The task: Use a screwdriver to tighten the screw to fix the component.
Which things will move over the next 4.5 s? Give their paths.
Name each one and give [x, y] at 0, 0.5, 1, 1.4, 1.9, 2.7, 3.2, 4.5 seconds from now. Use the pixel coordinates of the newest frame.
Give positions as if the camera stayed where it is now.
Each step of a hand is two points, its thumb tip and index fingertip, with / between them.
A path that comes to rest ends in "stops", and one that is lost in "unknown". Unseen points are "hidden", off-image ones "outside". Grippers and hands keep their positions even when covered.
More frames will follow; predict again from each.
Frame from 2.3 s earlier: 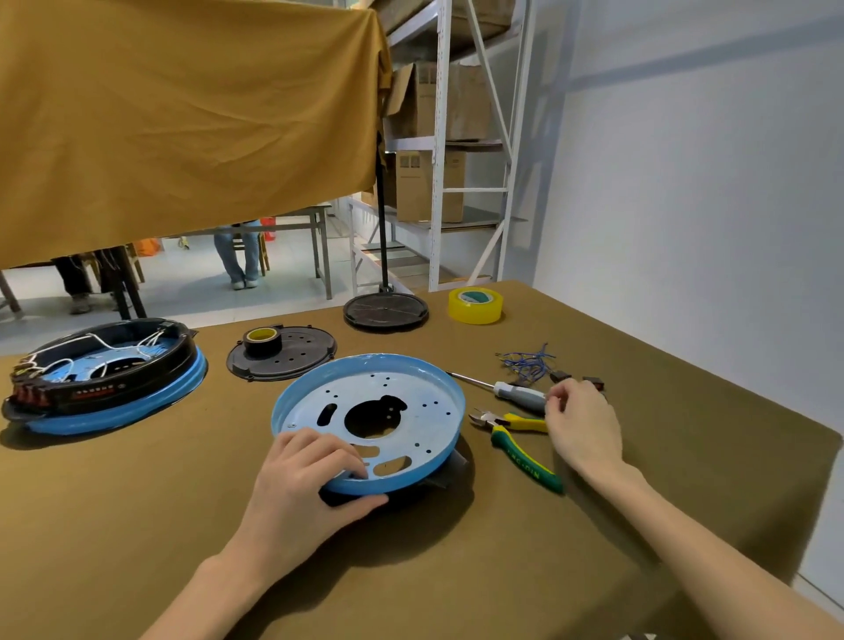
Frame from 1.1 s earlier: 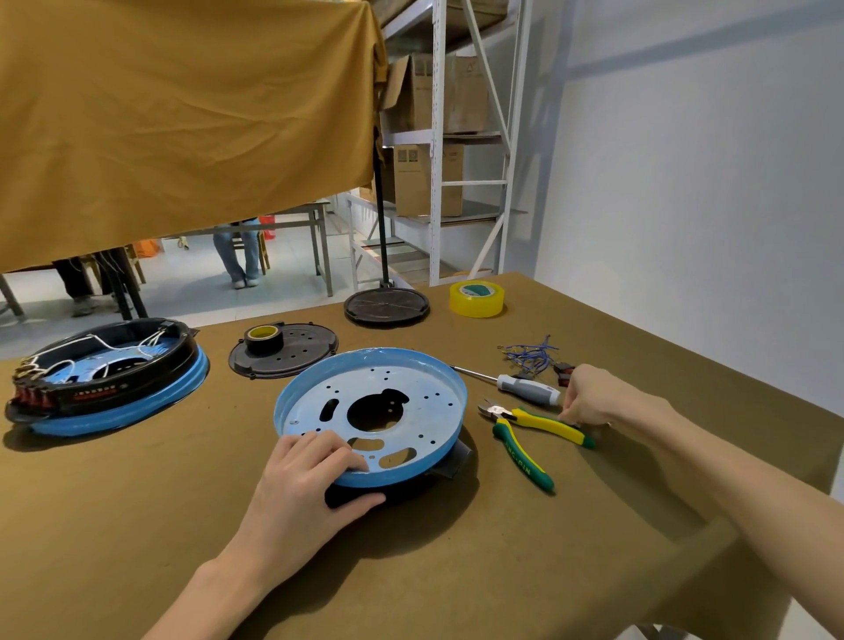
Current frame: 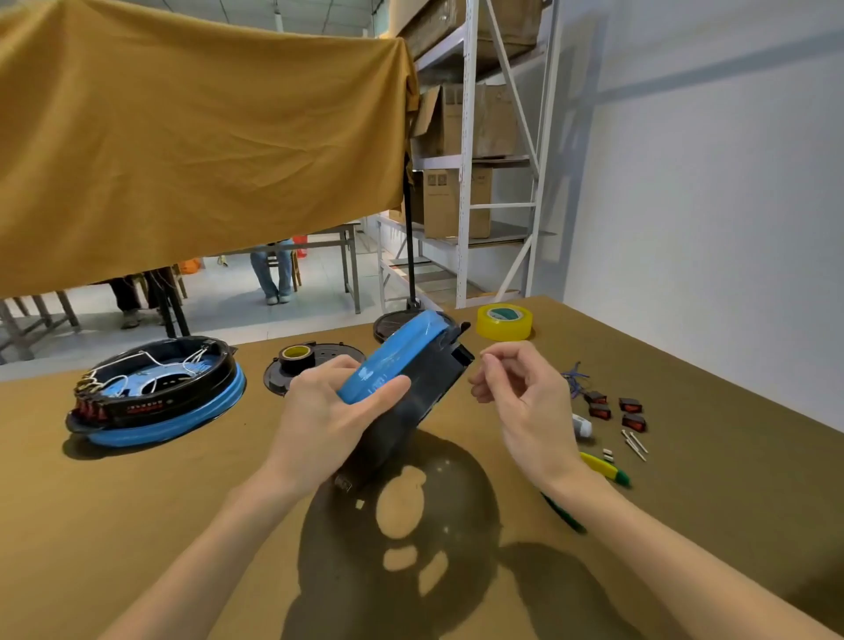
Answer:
round blue and black appliance base without wires: [400, 393] [437, 494] [430, 517] [435, 521] [434, 521] [435, 524] stops
small silver nut: [477, 356] [422, 366] [397, 393] [380, 412] [361, 433] stops
left hand: [405, 381]/[393, 394] [360, 395]/[381, 435] [358, 427]/[370, 452] [345, 444]/[366, 436] [345, 447]/[364, 435] [346, 448]/[367, 453] [346, 449]/[365, 455] [358, 463]/[365, 446]
right hand: [485, 362]/[477, 358] [427, 363]/[428, 354] [395, 390]/[389, 396] [364, 411]/[360, 410] [365, 426]/[357, 425] [364, 432]/[356, 431] [362, 430]/[357, 430] [380, 444]/[370, 432]

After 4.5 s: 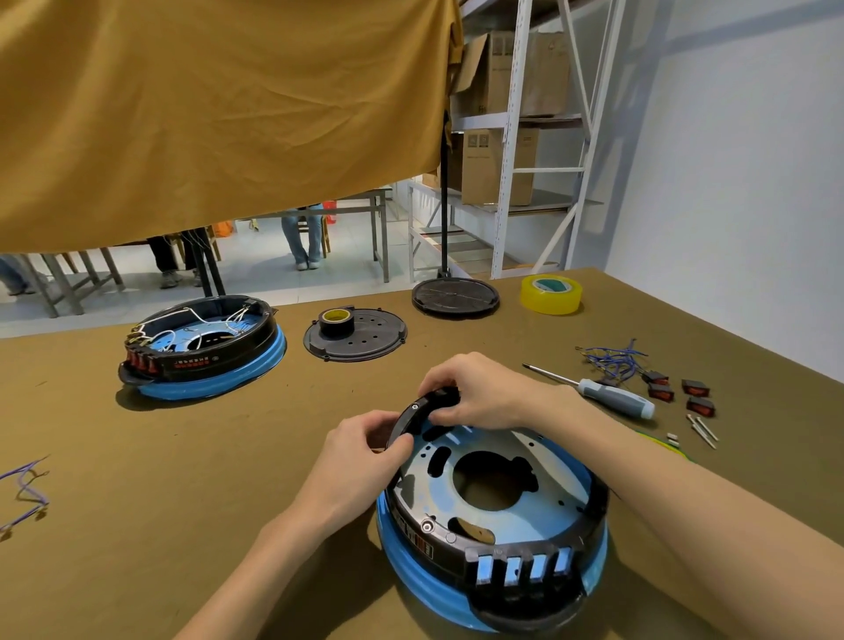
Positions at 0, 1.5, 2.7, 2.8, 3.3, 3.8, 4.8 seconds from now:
round blue and black appliance base without wires: [492, 504] [491, 503] [508, 492] [505, 467] [474, 409] [491, 354] [455, 402]
small silver nut: [414, 406] [410, 411] [437, 390] [437, 363] hidden hidden hidden
left hand: [408, 431]/[416, 414] [409, 431]/[415, 456] [447, 417]/[432, 427] [446, 378]/[438, 396] [455, 293]/[446, 298] [487, 394]/[467, 297] [434, 450]/[440, 442]
right hand: [429, 413]/[418, 401] [406, 421]/[443, 459] [459, 415]/[465, 404] [455, 385]/[462, 374] [464, 316]/[449, 285] [513, 400]/[500, 318] [471, 453]/[467, 378]

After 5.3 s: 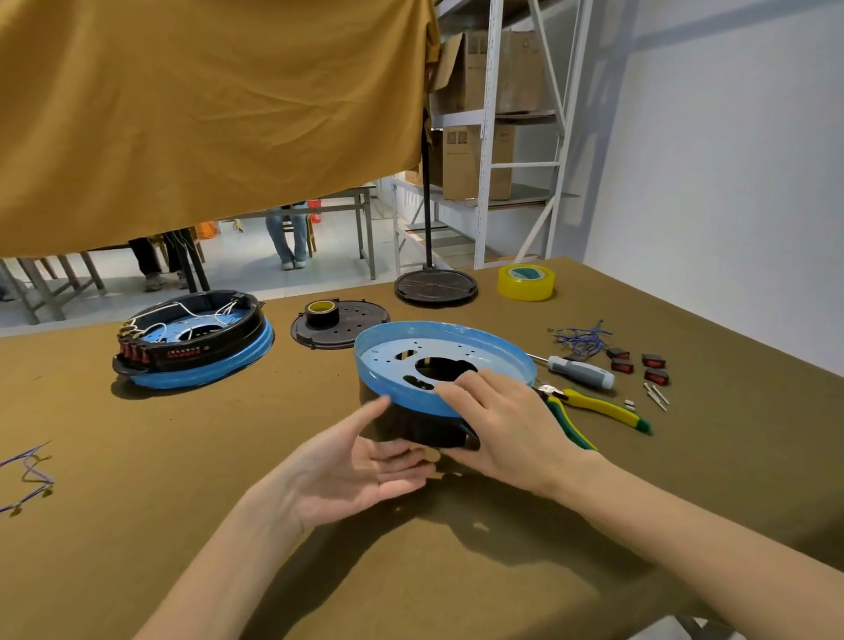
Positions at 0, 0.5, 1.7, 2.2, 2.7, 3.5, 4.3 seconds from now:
round blue and black appliance base without wires: [443, 383] [442, 384] [465, 398] [467, 399] [479, 413] stops
long silver screw: hidden hidden hidden [574, 343] [395, 382] [392, 398] [394, 403]
left hand: [399, 400]/[417, 450] [391, 383]/[389, 434] [382, 368]/[374, 413] [391, 379]/[387, 424] [395, 386]/[394, 433] stops
right hand: [440, 444]/[439, 391] [455, 431]/[449, 387] [651, 389]/[658, 388] [583, 342]/[583, 346] [398, 374]/[400, 368] [393, 394]/[379, 391] [394, 395]/[380, 387]

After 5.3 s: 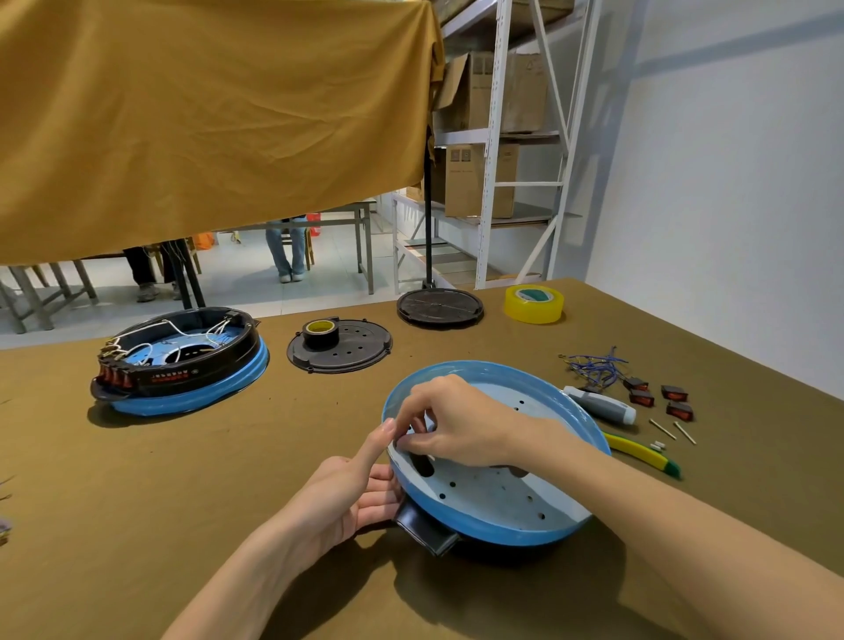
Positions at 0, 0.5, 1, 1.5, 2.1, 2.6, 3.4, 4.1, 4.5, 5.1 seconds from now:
gray-handled screwdriver: [584, 400] [584, 400] [584, 400] [584, 390] [584, 379] [499, 289] [420, 347] [412, 346] [396, 351] [408, 356]
right hand: [395, 438]/[393, 435] [390, 437]/[391, 431] [394, 437]/[391, 435] [529, 354]/[520, 356] [596, 380]/[611, 389] [538, 223]/[527, 246] [425, 282]/[428, 302] [413, 281]/[420, 299] [378, 299]/[387, 290] [375, 311]/[391, 299]

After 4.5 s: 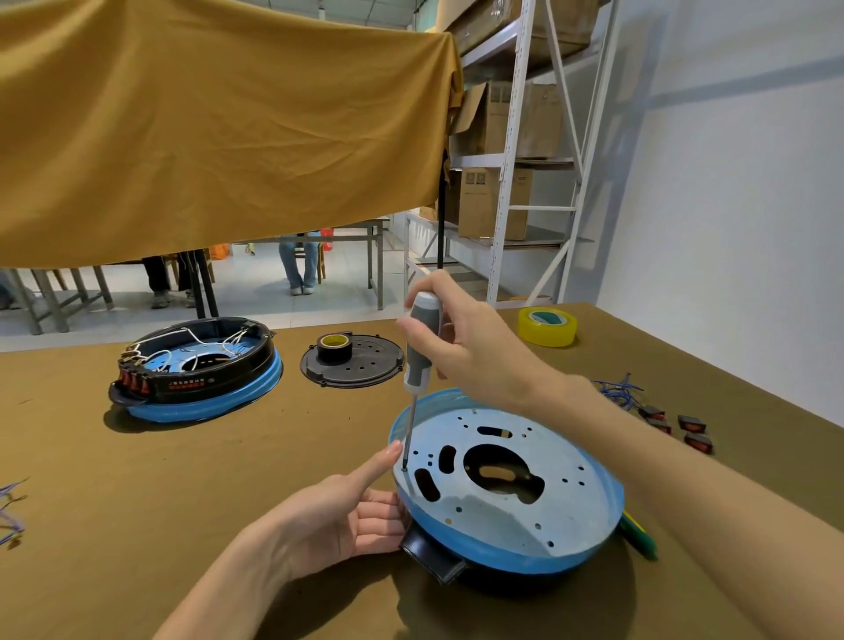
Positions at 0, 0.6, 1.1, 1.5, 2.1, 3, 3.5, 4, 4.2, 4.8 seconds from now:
right hand: [403, 317]/[410, 308] [399, 329]/[414, 318] [413, 346]/[409, 309] [395, 350]/[400, 312] [409, 354]/[397, 309] [396, 352]/[392, 315] [385, 341]/[392, 302] [395, 345]/[389, 307] [389, 341]/[389, 308] [408, 357]/[397, 308]

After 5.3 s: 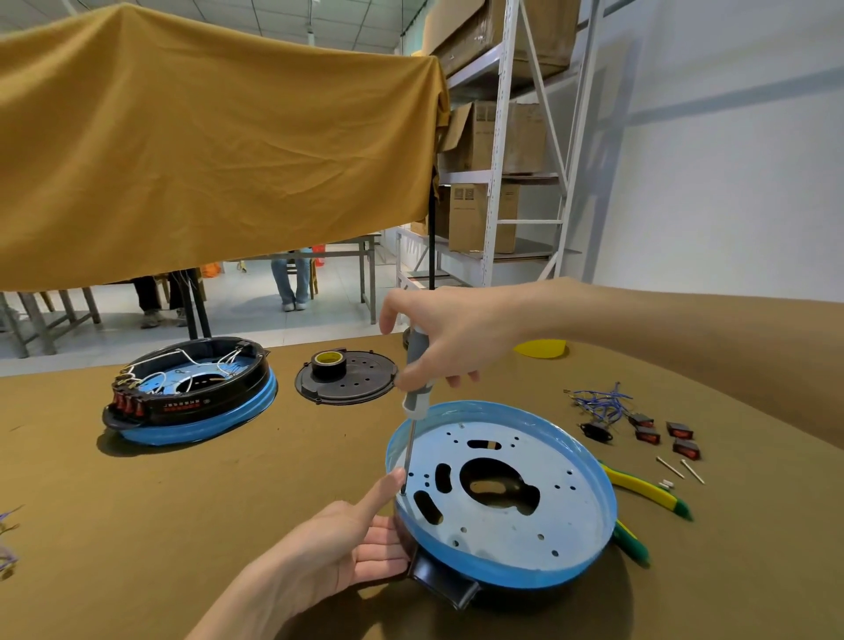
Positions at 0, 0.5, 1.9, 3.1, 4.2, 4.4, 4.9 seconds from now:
gray-handled screwdriver: [417, 395] [418, 394] [421, 400] [414, 403] [425, 406] stops
right hand: [396, 373]/[387, 329] [402, 377]/[382, 325] [396, 382]/[412, 363] [397, 389]/[404, 368] [410, 396]/[424, 379] [411, 409]/[419, 386] [426, 410]/[427, 390]

